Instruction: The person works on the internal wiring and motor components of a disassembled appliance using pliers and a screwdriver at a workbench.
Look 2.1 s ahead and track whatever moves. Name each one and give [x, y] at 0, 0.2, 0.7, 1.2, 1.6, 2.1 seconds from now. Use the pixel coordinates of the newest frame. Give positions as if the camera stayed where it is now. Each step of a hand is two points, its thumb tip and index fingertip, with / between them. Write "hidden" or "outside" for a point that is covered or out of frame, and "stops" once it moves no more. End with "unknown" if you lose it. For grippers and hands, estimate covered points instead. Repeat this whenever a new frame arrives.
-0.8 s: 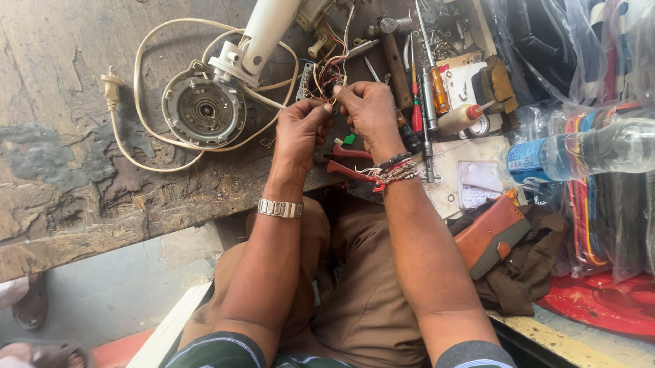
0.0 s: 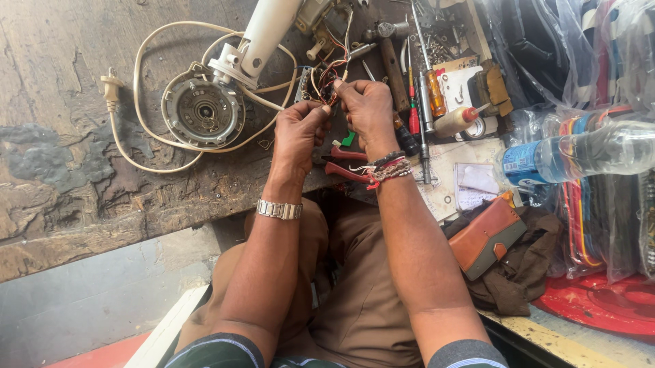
right hand: [338, 80]/[341, 100] [336, 78]/[337, 94] [337, 76]/[339, 92] [334, 82]/[336, 101] [331, 77]/[334, 99] [336, 64]/[335, 84]

